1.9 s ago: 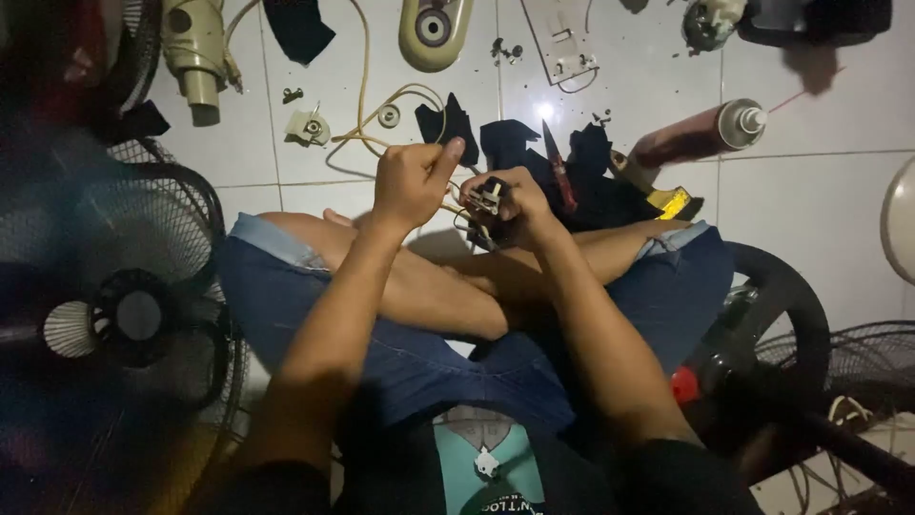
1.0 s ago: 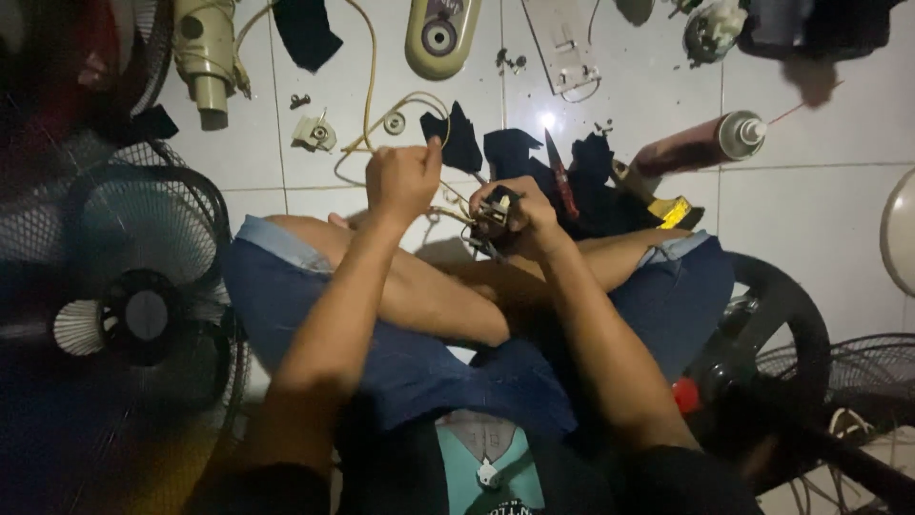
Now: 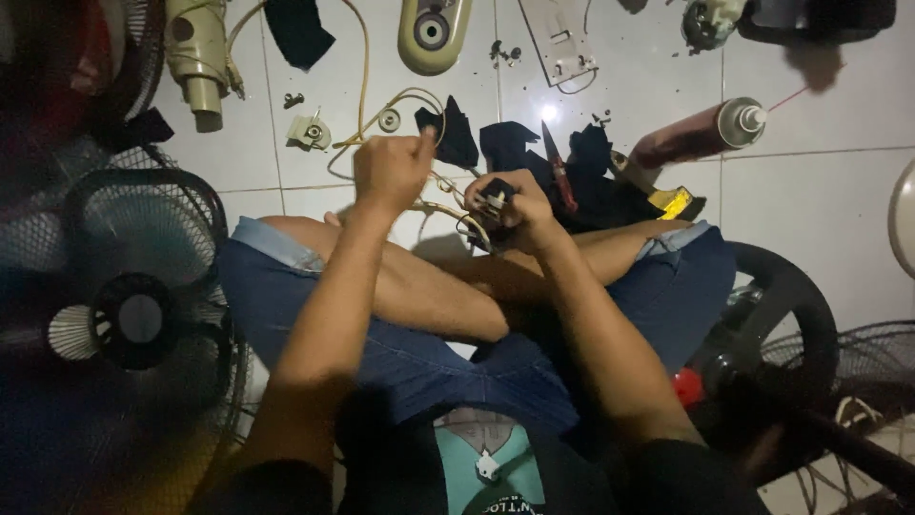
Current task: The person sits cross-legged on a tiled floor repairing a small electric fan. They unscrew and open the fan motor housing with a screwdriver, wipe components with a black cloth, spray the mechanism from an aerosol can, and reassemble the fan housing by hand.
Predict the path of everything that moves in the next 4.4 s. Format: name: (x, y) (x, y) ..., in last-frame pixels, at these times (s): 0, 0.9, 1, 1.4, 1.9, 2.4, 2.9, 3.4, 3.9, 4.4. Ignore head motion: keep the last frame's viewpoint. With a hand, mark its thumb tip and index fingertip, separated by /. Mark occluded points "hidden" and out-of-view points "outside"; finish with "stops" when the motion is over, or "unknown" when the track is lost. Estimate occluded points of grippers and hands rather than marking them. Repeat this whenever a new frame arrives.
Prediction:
fan pull-string switch mechanism: (489, 206) (487, 202) (486, 204) (487, 203) (484, 198) (484, 201) (486, 200) (484, 200) (487, 204) (488, 243)
black wiping cloth: (500, 193) (496, 192) (494, 189) (497, 190) (496, 185) (496, 187) (496, 187) (494, 188) (494, 191) (496, 231)
left hand: (427, 133)/(408, 174) (433, 127)/(423, 179) (429, 126)/(419, 181) (427, 116)/(412, 161) (475, 171)/(457, 182) (434, 147)/(426, 180) (445, 147)/(427, 184) (434, 142)/(420, 179) (449, 134)/(418, 181) (462, 148)/(424, 195)
right hand: (506, 229)/(465, 201) (506, 219)/(466, 196) (502, 222)/(465, 199) (502, 222)/(465, 198) (496, 218)/(472, 195) (498, 217)/(463, 194) (503, 221)/(466, 193) (498, 219)/(464, 196) (499, 218)/(464, 198) (515, 247)/(442, 220)

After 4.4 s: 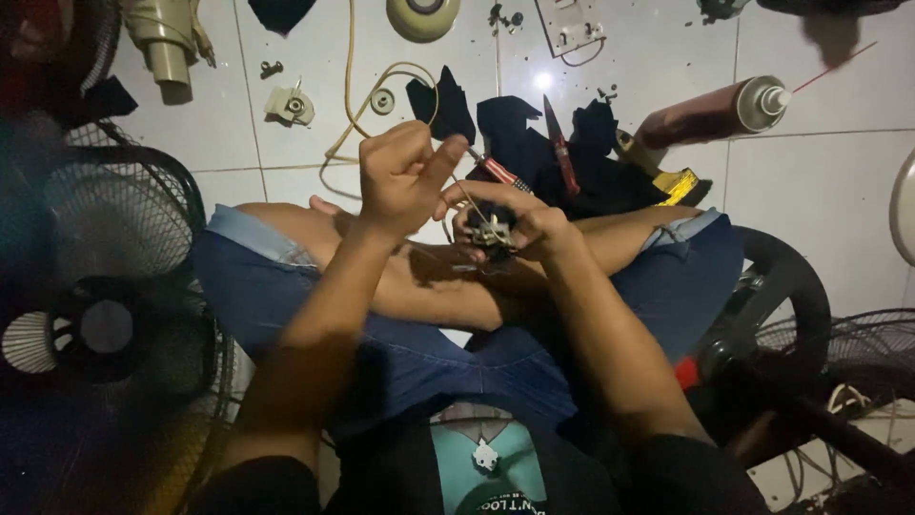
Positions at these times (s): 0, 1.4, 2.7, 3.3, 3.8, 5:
fan pull-string switch mechanism: (490, 233) (475, 236) (530, 196) (502, 225) (511, 206) (503, 193)
black wiping cloth: (499, 220) hidden (551, 190) (522, 218) (531, 199) (528, 191)
left hand: (464, 133)/(422, 184) (487, 188)/(440, 193) (529, 324)/(478, 326) (383, 214)/(397, 233) (476, 262)/(473, 290) (500, 303)/(492, 321)
right hand: (520, 239)/(440, 208) (496, 247)/(448, 204) (528, 232)/(552, 172) (501, 257)/(516, 207) (513, 236)/(522, 185) (495, 232)/(524, 184)

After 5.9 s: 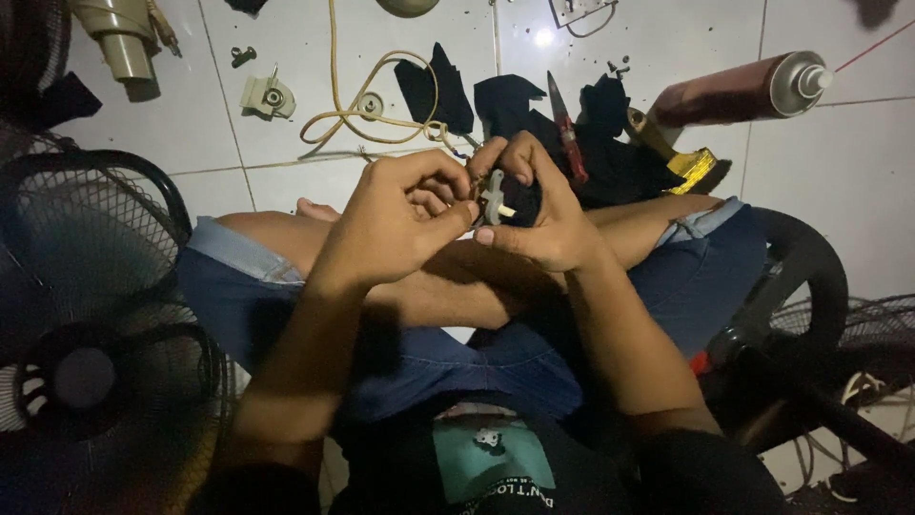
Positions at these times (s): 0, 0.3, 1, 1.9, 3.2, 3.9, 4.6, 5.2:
fan pull-string switch mechanism: (492, 202) (485, 202) (508, 195) (485, 210) (487, 148) (473, 140) (491, 145) (476, 153)
black wiping cloth: (520, 200) (515, 200) (534, 188) (513, 207) (526, 145) (518, 150) (552, 141) (509, 167)
left hand: (468, 208)/(466, 195) (468, 212)/(465, 207) (487, 234)/(426, 248) (472, 148)/(413, 199) (475, 165)/(446, 201) (470, 149)/(440, 182) (478, 148)/(443, 177) (475, 164)/(442, 196)
right hand: (467, 240)/(523, 194) (468, 241)/(519, 191) (508, 233)/(535, 165) (492, 268)/(503, 204) (514, 162)/(524, 147) (495, 161)/(492, 125) (588, 119)/(559, 120) (503, 157)/(491, 139)

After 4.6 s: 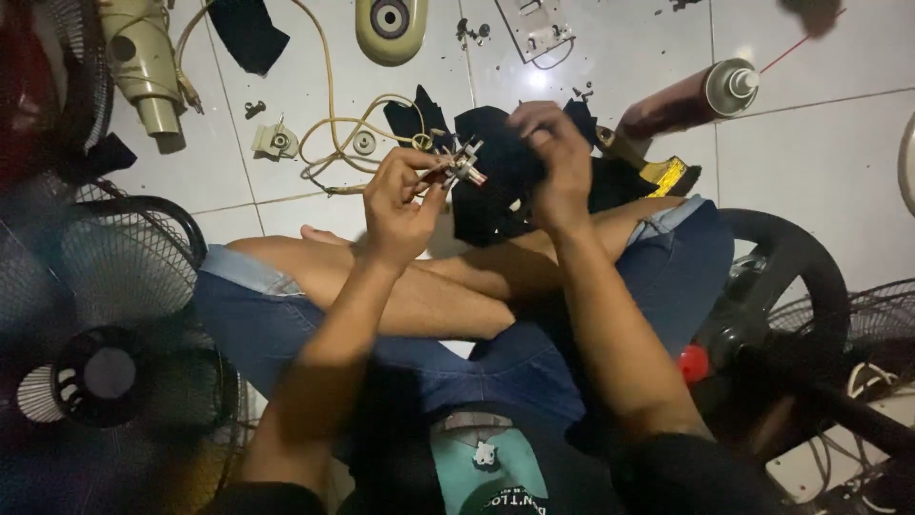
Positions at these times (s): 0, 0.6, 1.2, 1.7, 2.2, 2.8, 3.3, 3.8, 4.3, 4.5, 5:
fan pull-string switch mechanism: (460, 164) (451, 174) (430, 167) (429, 158) (452, 148) (464, 160) (459, 151) (481, 134) (454, 154) (440, 147) (443, 151)
black wiping cloth: (515, 157) (478, 182) (464, 167) (458, 155) (523, 143) (504, 170) (499, 149) (522, 141) (490, 155) (495, 144) (444, 151)
left hand: (449, 168)/(420, 195) (450, 184)/(423, 214) (437, 180)/(413, 170) (439, 176)/(407, 175) (443, 173)/(418, 176) (458, 180)/(431, 218) (453, 171)/(439, 206) (476, 210)/(469, 221) (471, 175)/(442, 147) (457, 162)/(432, 136) (446, 184)/(435, 137)
right hand: (541, 135)/(520, 139) (470, 173)/(460, 159) (465, 172)/(448, 128) (446, 171)/(446, 133) (509, 137)/(515, 119) (479, 162)/(491, 156) (486, 157)/(494, 109) (495, 139)/(492, 113) (459, 169)/(462, 141) (488, 142)/(505, 115) (455, 159)/(439, 143)

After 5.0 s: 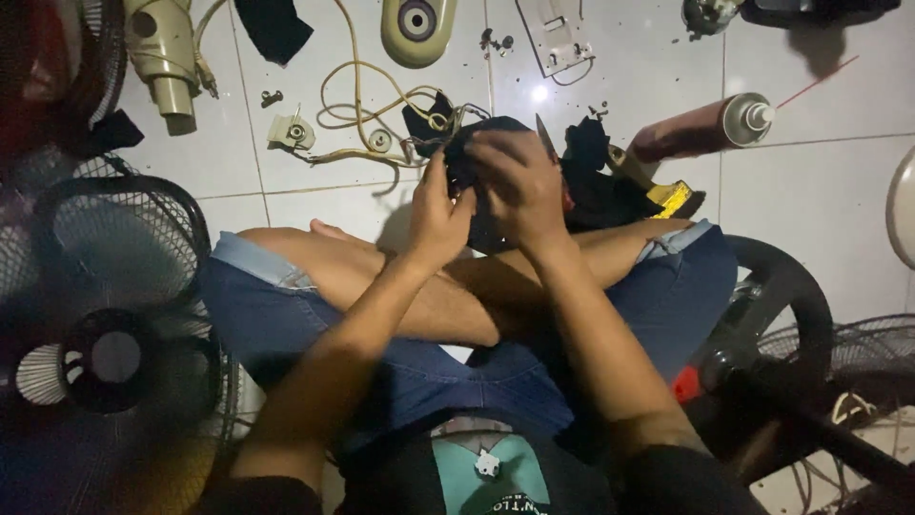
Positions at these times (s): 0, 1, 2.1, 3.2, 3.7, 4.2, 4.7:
fan pull-string switch mechanism: (463, 158) (467, 165) (464, 150) (463, 115) (457, 99) (520, 127) (541, 111)
black wiping cloth: (469, 157) (539, 154) (542, 163) (555, 170) (528, 178) (530, 171) (526, 142)
beige power cord: (359, 120) (359, 120) (359, 120) (359, 120) (359, 120) (359, 120) (378, 104)
left hand: (461, 190)/(455, 143) (487, 187)/(466, 151) (487, 173)/(468, 129) (454, 102)/(469, 111) (460, 93)/(478, 101) (532, 126)/(509, 161) (358, 81)/(337, 69)
right hand: (478, 166)/(465, 149) (540, 146)/(529, 125) (515, 155)/(535, 145) (560, 167)/(552, 153) (531, 191)/(522, 170) (510, 162)/(514, 152) (546, 127)/(529, 129)

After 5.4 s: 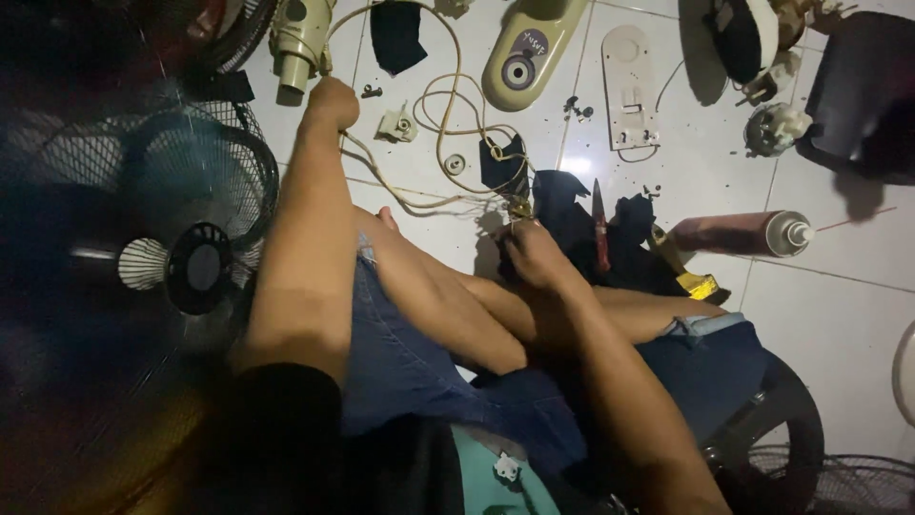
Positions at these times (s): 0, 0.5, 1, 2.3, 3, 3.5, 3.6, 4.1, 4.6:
fan pull-string switch mechanism: (518, 212) (499, 228) (478, 212) hidden (470, 228) stops
black wiping cloth: (509, 246) (495, 251) (504, 238) (536, 164) (570, 180) (592, 188) (591, 190) (599, 193) (604, 186)
small beige plastic switch cover: (397, 126) (417, 136) (431, 69) (547, 139) (578, 145) (587, 150) (585, 152) (591, 166) (610, 158)
beige power cord: (415, 157) (446, 121) stops
left hand: (348, 99)/(344, 107) (405, 149)/(398, 111) (423, 62)/(417, 66) (515, 135)/(553, 134) (548, 163)/(557, 127) (532, 138)/(536, 132) (533, 148)/(534, 133) (512, 167)/(512, 160) (525, 129)/(524, 149)
right hand: (510, 243)/(500, 239) (483, 268)/(486, 240) (492, 246)/(495, 218) (530, 198)/(514, 186) (538, 187)/(566, 147) (554, 191)/(587, 145) (550, 193)/(581, 146) (557, 203)/(589, 154) (569, 188)/(600, 147)

